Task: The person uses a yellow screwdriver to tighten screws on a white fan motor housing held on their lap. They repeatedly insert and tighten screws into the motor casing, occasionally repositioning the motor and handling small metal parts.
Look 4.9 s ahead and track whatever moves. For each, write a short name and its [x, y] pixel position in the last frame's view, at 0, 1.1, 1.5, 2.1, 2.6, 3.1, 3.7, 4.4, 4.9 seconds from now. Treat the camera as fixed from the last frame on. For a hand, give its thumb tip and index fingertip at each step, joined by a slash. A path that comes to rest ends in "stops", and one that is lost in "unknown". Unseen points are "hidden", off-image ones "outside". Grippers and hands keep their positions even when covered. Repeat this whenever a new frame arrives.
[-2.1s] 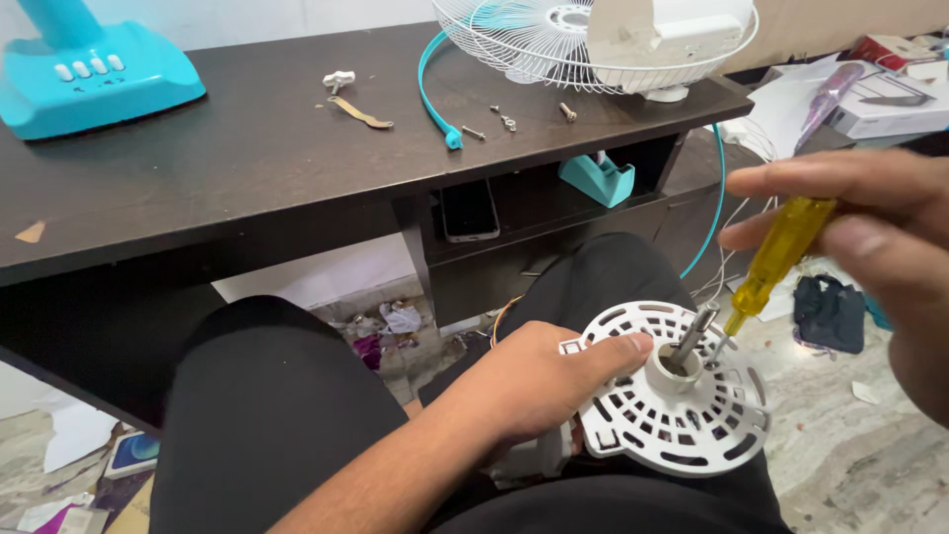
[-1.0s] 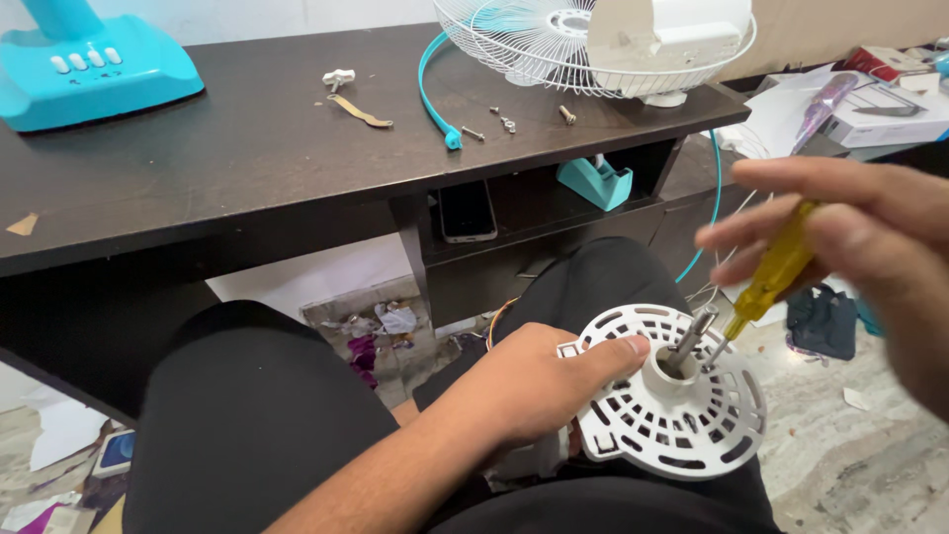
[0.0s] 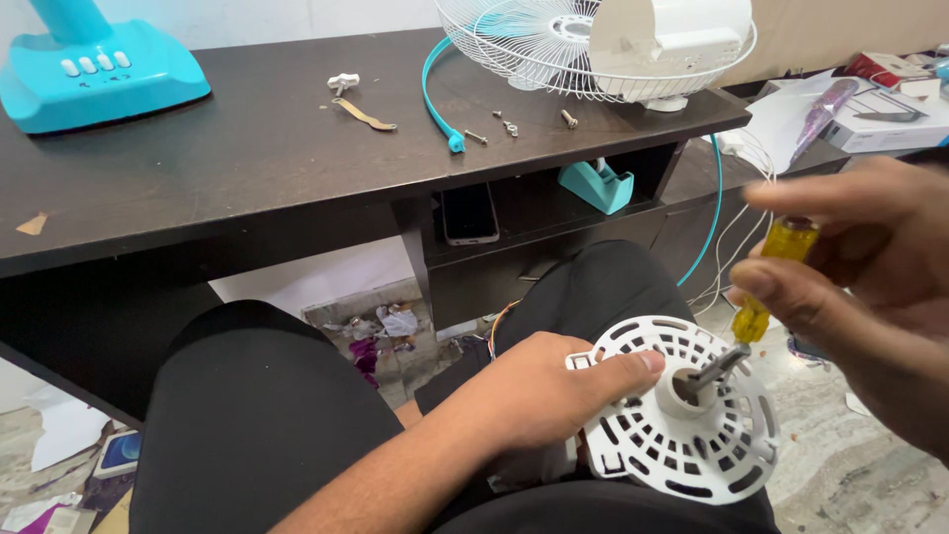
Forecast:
yellow screwdriver: [762, 294] [779, 285] [812, 292] [821, 396] [843, 430] [829, 437] [875, 422] [873, 420] [869, 417]
white fan motor housing: [679, 408] [672, 405] [674, 407] [700, 419] [710, 426] [709, 428] [709, 425] stops
left hand: [649, 361]/[608, 412] [641, 361]/[621, 405] [642, 364]/[617, 412] [688, 382]/[655, 427] [701, 392]/[676, 415] [697, 404]/[668, 413] [698, 398]/[679, 418] [687, 392]/[668, 417] [687, 391]/[664, 420]
right hand: [766, 290]/[776, 207] [766, 295]/[771, 209] [766, 290]/[829, 223] [885, 419]/[859, 392] [875, 461]/[850, 412] [841, 429]/[861, 453] [879, 448]/[816, 386] [883, 445]/[820, 382] [886, 442]/[810, 379]

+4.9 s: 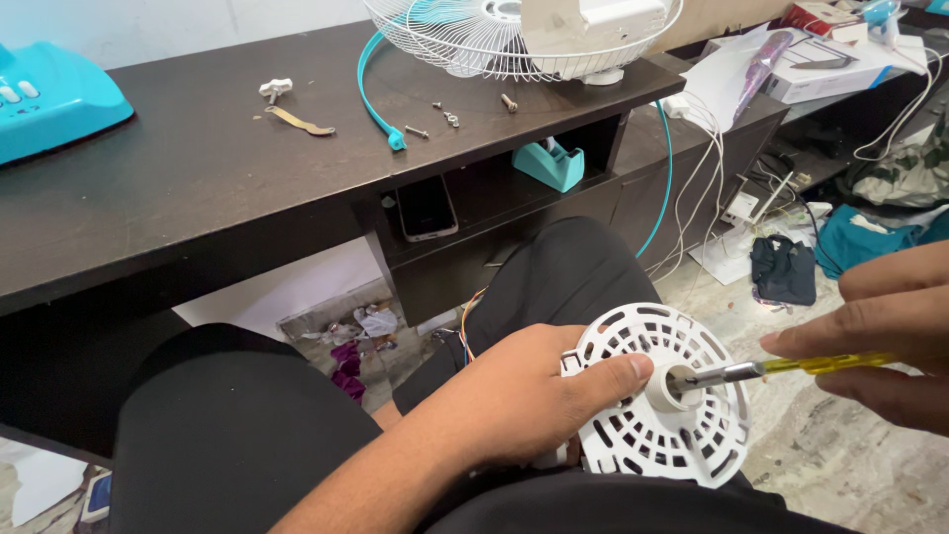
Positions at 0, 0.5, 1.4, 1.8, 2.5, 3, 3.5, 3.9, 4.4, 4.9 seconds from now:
yellow screwdriver: [820, 363] [822, 367] [826, 375] [807, 372] [797, 383] [763, 274] [561, 80] [469, 108] [455, 104] [470, 120]
white fan motor housing: [660, 395] [668, 398] [653, 395] [661, 400] [649, 402] [643, 375] [609, 368] [610, 366] [610, 369] [622, 377]
left hand: [641, 368]/[626, 396] [668, 372]/[627, 383] [648, 373]/[618, 376] [656, 377]/[632, 380] [643, 384]/[621, 378] [615, 350]/[615, 379] [574, 336]/[584, 375] [568, 335]/[581, 369] [572, 339]/[573, 370] [583, 345]/[576, 367]
right hand: [837, 384]/[764, 334] [830, 402]/[785, 368] [785, 383]/[777, 369] [815, 391]/[765, 353] [788, 403]/[782, 406] [775, 264]/[774, 255] [583, 94]/[601, 76] [489, 115]/[505, 106] [468, 106]/[486, 97] [597, 173]/[593, 211]

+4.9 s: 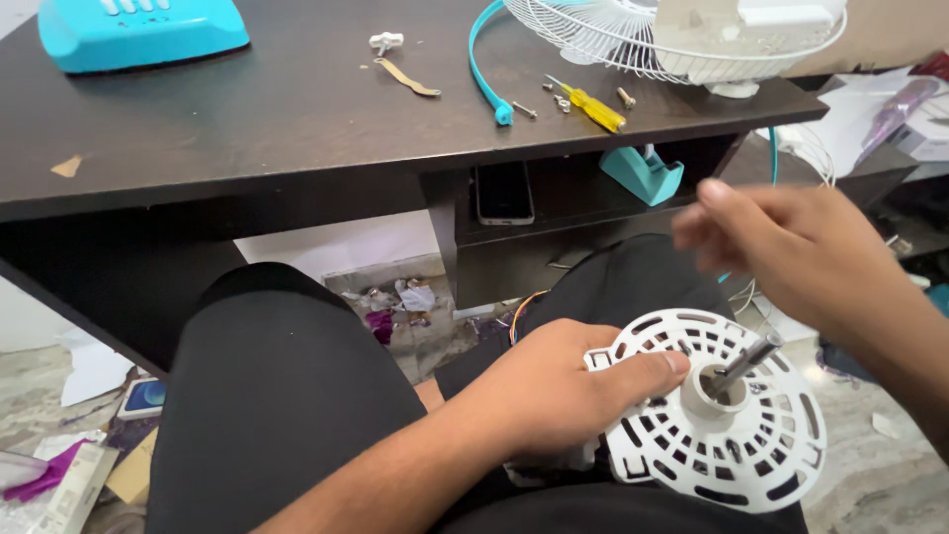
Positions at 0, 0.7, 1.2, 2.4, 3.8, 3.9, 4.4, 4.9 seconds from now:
white fan motor housing: [709, 409] [701, 425] [697, 425] [695, 413] [697, 407] [696, 408] [698, 409] [701, 402]
left hand: [676, 367]/[650, 387] [685, 387]/[706, 392] [687, 399]/[701, 362] [674, 516]/[672, 328] [602, 457]/[635, 311] [608, 457]/[639, 311] [606, 458]/[630, 311] [601, 454]/[633, 307]
right hand: [713, 190]/[692, 229] [726, 353]/[705, 367] [724, 354]/[698, 362] [710, 338]/[681, 329] [728, 344]/[699, 330] [728, 345]/[701, 324] [734, 343]/[708, 326] [775, 252]/[739, 261]

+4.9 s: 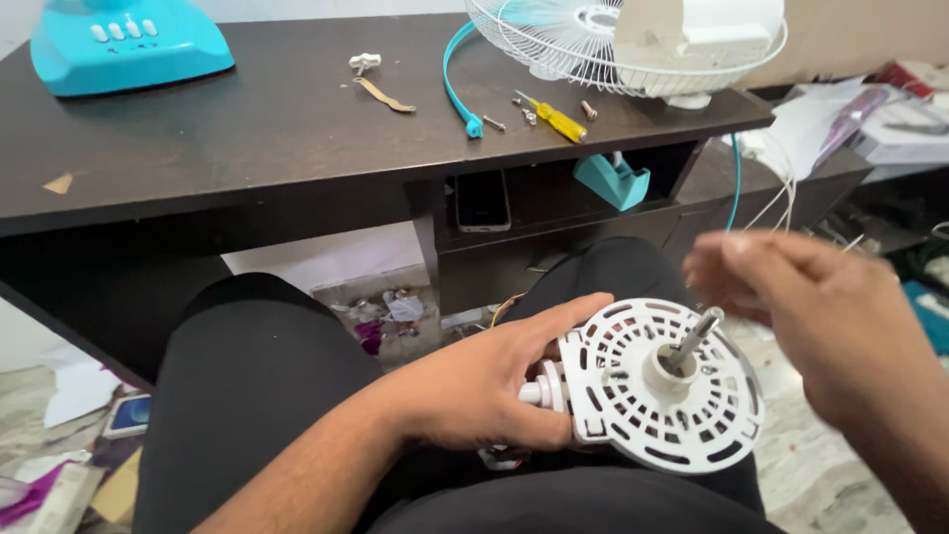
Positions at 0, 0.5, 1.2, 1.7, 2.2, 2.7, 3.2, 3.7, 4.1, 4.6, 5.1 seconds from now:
yellow screwdriver: [553, 117] [552, 112] [541, 95] [565, 105] stops
small metal screw: [516, 101] [516, 101] [516, 101] hidden hidden hidden hidden hidden [656, 336] stops
left hand: [569, 437]/[603, 300] [567, 449]/[614, 305] [564, 442]/[603, 292] [561, 447]/[613, 307] [563, 446]/[602, 299] [565, 443]/[606, 297] [572, 440]/[608, 296] [573, 441]/[609, 313] [596, 441]/[627, 304] [586, 439]/[622, 306] [593, 439]/[615, 297]
right hand: [736, 245]/[706, 256] [570, 105]/[560, 94] [560, 81]/[548, 81] [537, 86]/[526, 89] [514, 90]/[510, 85] [507, 102]/[495, 91] [490, 45]/[484, 46] [681, 313]/[673, 311] [687, 338]/[659, 333] [678, 333]/[678, 331] [655, 336]/[670, 322]

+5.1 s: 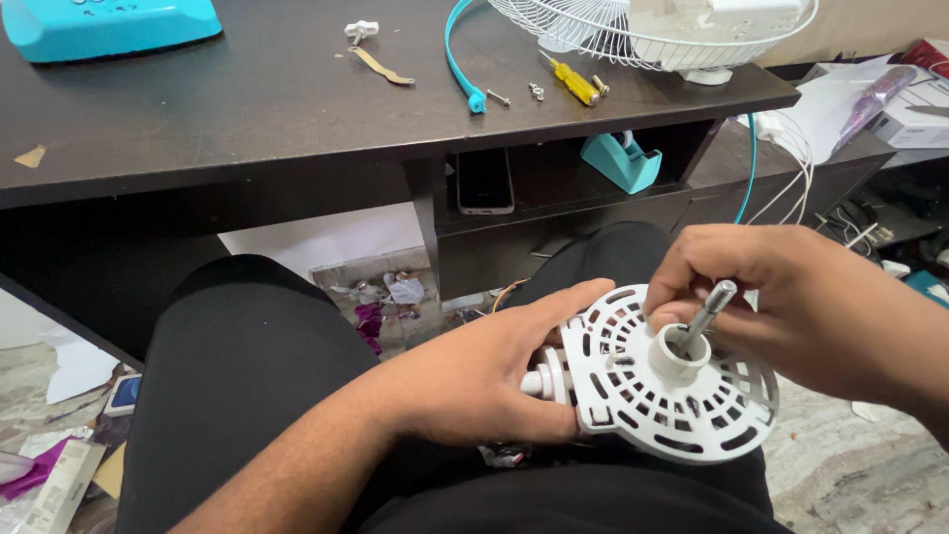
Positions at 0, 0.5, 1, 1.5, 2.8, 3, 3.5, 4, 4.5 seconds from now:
right hand: [654, 326]/[670, 312] [652, 311]/[667, 307] [670, 324]/[656, 312] [703, 350]/[679, 323] [684, 333]/[660, 312] [681, 333]/[667, 318] [682, 310]/[676, 308] [680, 338]/[667, 328] [684, 346]/[677, 331]

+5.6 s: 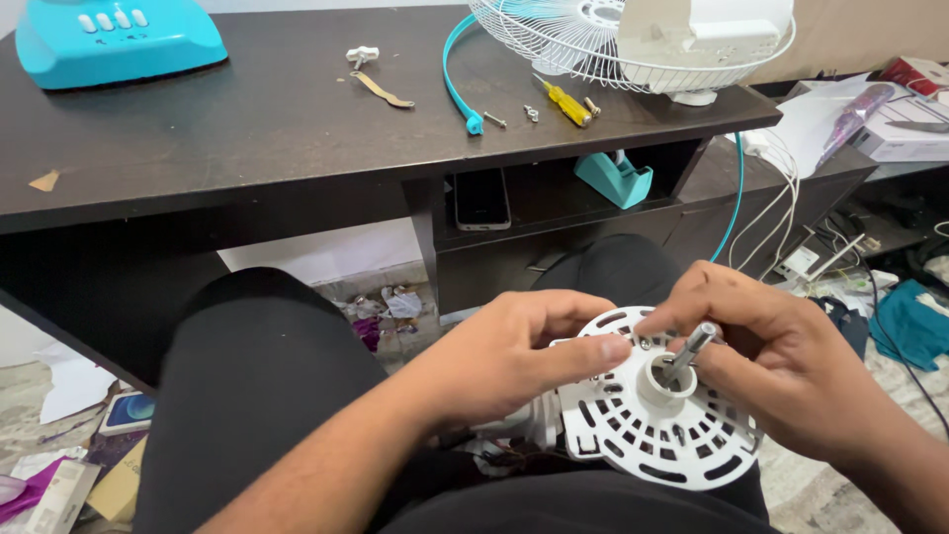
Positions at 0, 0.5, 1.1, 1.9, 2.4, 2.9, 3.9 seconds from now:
yellow screwdriver: [565, 101] [565, 101] [569, 90] [622, 65] [809, 233] [829, 267] [788, 261]
white fan motor housing: [660, 398] [661, 397] [655, 396] [643, 397] [676, 408] [713, 399] [698, 402]
left hand: [615, 355]/[620, 337] [650, 349]/[649, 349] [631, 352]/[656, 329] [618, 359]/[643, 318] [672, 368]/[699, 315] [698, 355]/[723, 320] [683, 364]/[706, 323]
right hand: [692, 358]/[659, 337] [688, 348]/[677, 320] [598, 105]/[611, 93] [667, 80]/[688, 78] [884, 181]/[866, 172] [911, 204]/[872, 160] [874, 229]/[857, 185]

